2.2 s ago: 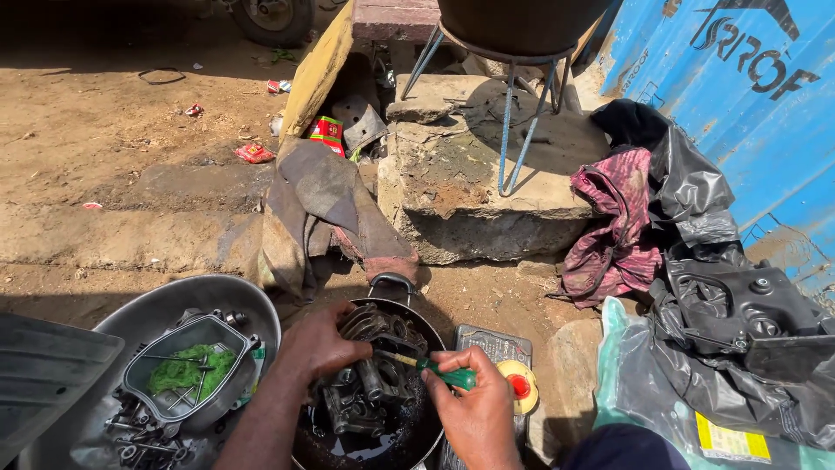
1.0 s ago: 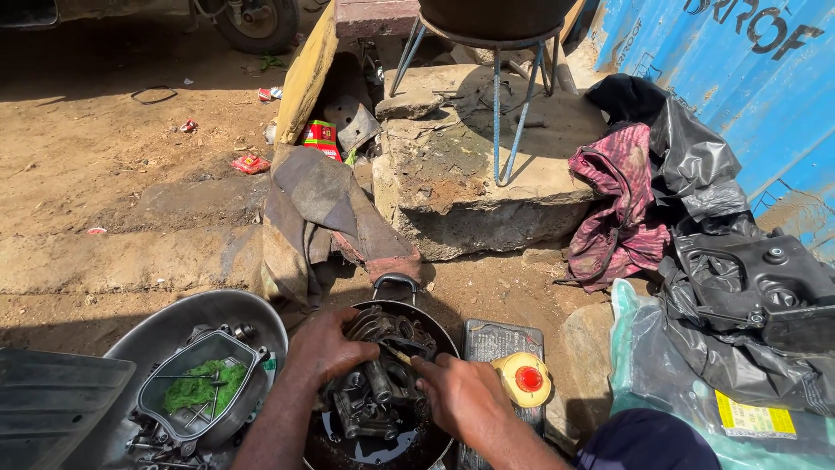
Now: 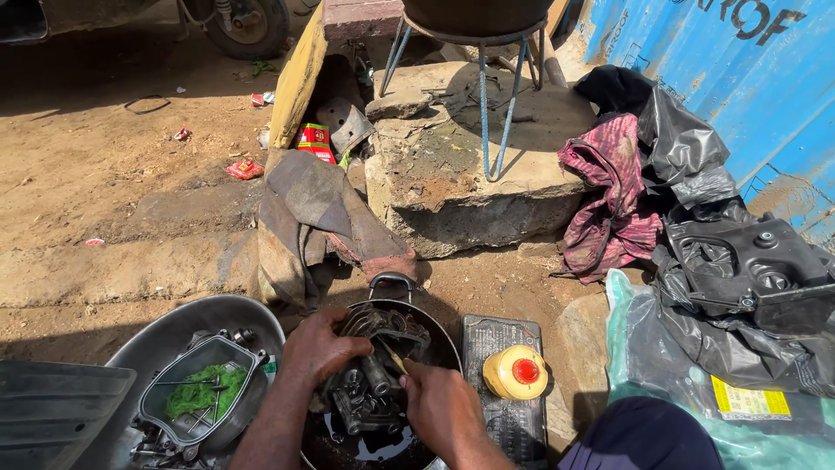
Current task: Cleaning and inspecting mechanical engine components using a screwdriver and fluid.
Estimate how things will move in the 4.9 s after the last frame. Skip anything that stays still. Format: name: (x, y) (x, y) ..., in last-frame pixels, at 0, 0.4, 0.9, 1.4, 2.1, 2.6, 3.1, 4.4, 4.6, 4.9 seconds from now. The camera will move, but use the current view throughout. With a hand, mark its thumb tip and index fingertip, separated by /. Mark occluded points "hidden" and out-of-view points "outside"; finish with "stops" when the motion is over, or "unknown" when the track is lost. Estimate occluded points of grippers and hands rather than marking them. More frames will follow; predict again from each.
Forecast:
green-handled screwdriver: (402, 368) (411, 368) (409, 370) (405, 366) (407, 366) (402, 366) (419, 376) (394, 366) (397, 362) (414, 364)
right hand: (407, 383)/(409, 384) (415, 384)/(416, 373) (413, 388)/(416, 376) (409, 385)/(413, 372) (412, 384)/(414, 375) (408, 383)/(412, 372) (417, 388)/(419, 373) (400, 372)/(397, 364) (404, 372)/(403, 363) (413, 378)/(414, 364)

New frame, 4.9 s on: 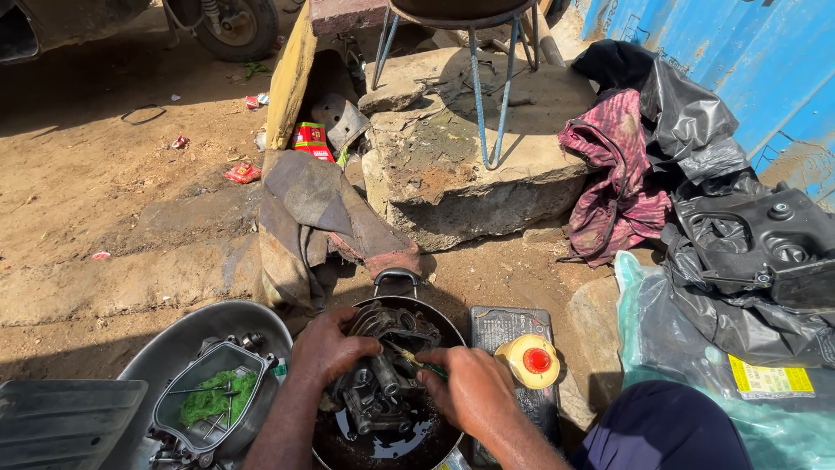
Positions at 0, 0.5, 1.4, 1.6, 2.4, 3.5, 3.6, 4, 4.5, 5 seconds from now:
green-handled screwdriver: (420, 363) (404, 354) (406, 354) (407, 357) (405, 358) (411, 366) (404, 364) (408, 362) (408, 361) (419, 368)

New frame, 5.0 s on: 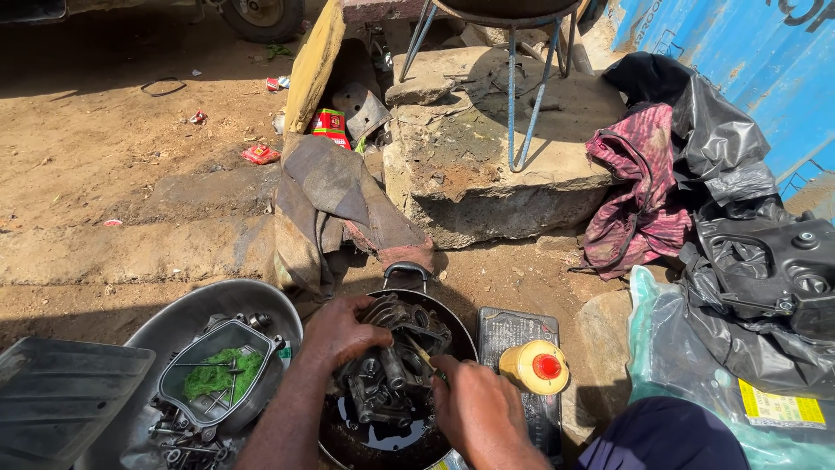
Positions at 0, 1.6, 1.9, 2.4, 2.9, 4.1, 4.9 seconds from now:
metal engine cylinder head: (384, 362) (392, 364) (384, 361) (390, 347) (397, 388) (421, 383) (398, 371)
yellow squeeze bottle with red nozzle: (535, 367) (535, 367) (505, 365) (552, 273) (537, 284) (495, 331) (465, 358)
left hand: (388, 347)/(379, 317) (390, 343)/(372, 307) (396, 348)/(374, 316) (389, 314)/(371, 295) (411, 359)/(406, 336) (403, 389)/(421, 337) (379, 408)/(366, 398)
right hand: (438, 386)/(439, 366) (612, 423)/(617, 376) (518, 394)/(525, 361) (573, 258)/(529, 267) (542, 278)/(537, 266) (471, 365)/(501, 297) (439, 400)/(471, 337)

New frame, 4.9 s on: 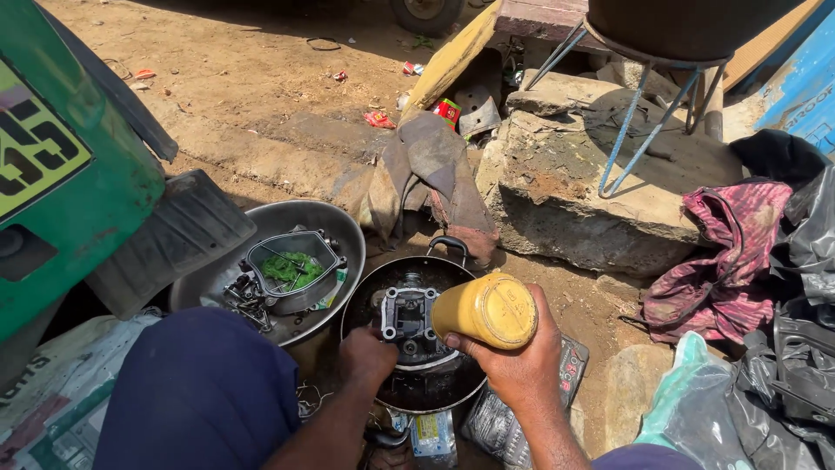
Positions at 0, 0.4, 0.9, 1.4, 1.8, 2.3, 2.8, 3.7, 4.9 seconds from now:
yellow squeeze bottle with red nozzle: (484, 312) (467, 338) (477, 350) (477, 350) (490, 348) (521, 343) (501, 344) (431, 286) (436, 216)
left hand: (388, 349)/(381, 338) (399, 345)/(405, 345) (392, 342)/(399, 345) (389, 342)/(393, 353) (370, 337)/(371, 337) (408, 358)/(361, 320) (374, 343)/(373, 330) (356, 302)/(351, 309) (373, 292)/(376, 303)
right hand: (447, 337)/(496, 297) (444, 357)/(481, 322) (438, 371)/(490, 328) (438, 370)/(492, 332) (448, 367)/(499, 334) (487, 356)/(539, 322) (474, 357)/(521, 321) (397, 304)/(442, 258) (398, 240)/(435, 200)

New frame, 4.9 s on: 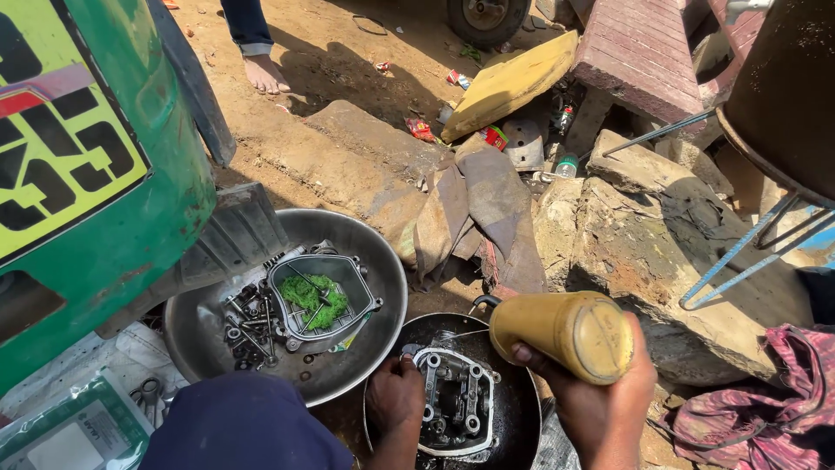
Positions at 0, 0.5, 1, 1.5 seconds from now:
metal engine cylinder head: (451, 401) (456, 402) (449, 411) (455, 419)
yellow squeeze bottle with red nozzle: (560, 334) (606, 353) (660, 410) (709, 467)
left hand: (410, 356)/(407, 367) (413, 348)/(396, 354) (429, 344)/(412, 345) (435, 344)/(420, 350)
right hand: (509, 355)/(565, 316) (563, 363)/(628, 332) (610, 416)/(677, 386) outside/(723, 440)

